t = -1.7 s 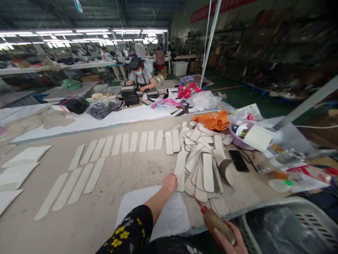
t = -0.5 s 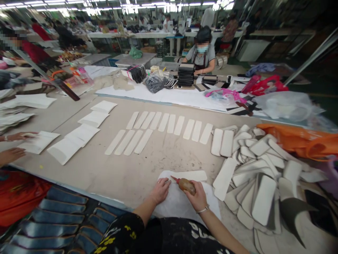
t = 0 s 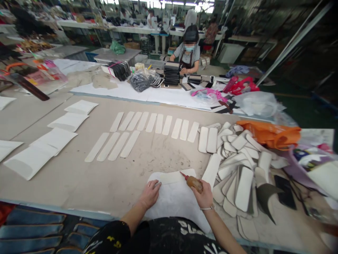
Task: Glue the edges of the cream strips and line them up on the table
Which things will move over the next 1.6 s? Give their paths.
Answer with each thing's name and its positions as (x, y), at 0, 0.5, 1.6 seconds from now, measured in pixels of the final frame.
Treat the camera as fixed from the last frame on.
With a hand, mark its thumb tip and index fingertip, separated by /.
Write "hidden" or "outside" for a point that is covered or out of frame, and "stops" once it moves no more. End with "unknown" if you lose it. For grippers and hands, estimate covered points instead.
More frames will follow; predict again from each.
glue bottle with red nozzle: (193, 183) (198, 184) (206, 190)
right hand: (194, 186)/(198, 180) (197, 188)/(203, 182) (206, 194)/(210, 188)

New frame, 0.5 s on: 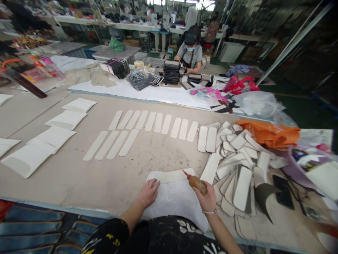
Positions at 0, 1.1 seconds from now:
glue bottle with red nozzle: (196, 183) (205, 189)
right hand: (195, 187)/(202, 181) (205, 193)/(209, 188)

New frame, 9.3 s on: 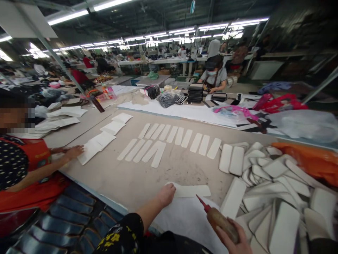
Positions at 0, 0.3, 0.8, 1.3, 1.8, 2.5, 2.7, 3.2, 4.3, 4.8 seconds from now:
glue bottle with red nozzle: (220, 223) (201, 205) (189, 197) (188, 198) (216, 201) (188, 199) (190, 204) (217, 204) (222, 199) (223, 208)
right hand: (217, 223)/(223, 217) (200, 209)/(207, 203) (188, 201)/(194, 195) (188, 203)/(192, 196) (215, 204)/(223, 201) (189, 205)/(192, 197) (191, 210)/(194, 202) (216, 208)/(222, 204) (221, 201)/(227, 198) (222, 210)/(229, 208)

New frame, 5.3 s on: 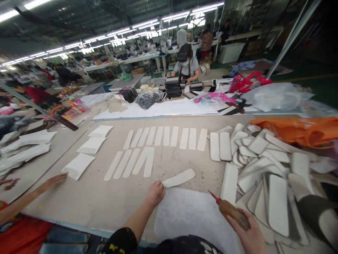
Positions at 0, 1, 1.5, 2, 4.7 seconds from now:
glue bottle with red nozzle: (232, 213) (227, 216) (231, 220) (231, 220) (211, 213)
cream strip: (178, 179) (161, 153) (162, 165) (160, 160) (159, 161)
cream strip: (230, 183) (230, 183) (230, 183) (230, 183) (191, 190)
left hand: (162, 189)/(163, 191) (147, 153)/(147, 154) (157, 181)/(157, 181) (157, 175)/(157, 176) (171, 205)/(175, 200)
right hand: (230, 216)/(237, 210) (225, 218)/(234, 214) (229, 221)/(237, 218) (230, 222)/(239, 219) (212, 220)/(216, 208)

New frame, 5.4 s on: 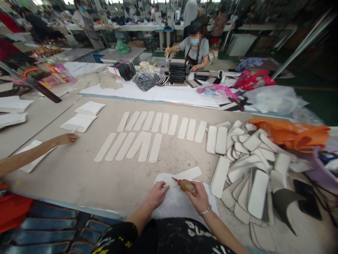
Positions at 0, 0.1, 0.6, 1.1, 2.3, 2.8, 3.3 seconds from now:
glue bottle with red nozzle: (187, 186) (192, 185) (210, 180) (186, 188) (204, 186) (211, 183) (213, 183)
right hand: (188, 191)/(191, 183) (192, 189)/(195, 182) (210, 183)/(215, 179) (186, 193)/(190, 185) (204, 190)/(209, 184) (210, 187)/(214, 182) (213, 185)/(218, 181)

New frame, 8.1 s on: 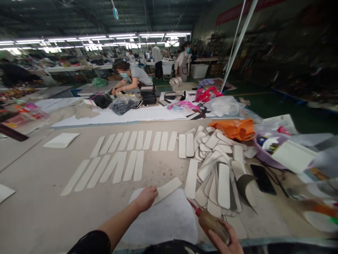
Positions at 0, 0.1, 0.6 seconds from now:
glue bottle with red nozzle: (212, 224) (203, 217) (166, 202)
left hand: (153, 195)/(156, 198) (147, 199)/(150, 201) (139, 209)/(143, 206)
right hand: (212, 231)/(218, 222) (204, 222)/(210, 213) (166, 207)/(170, 197)

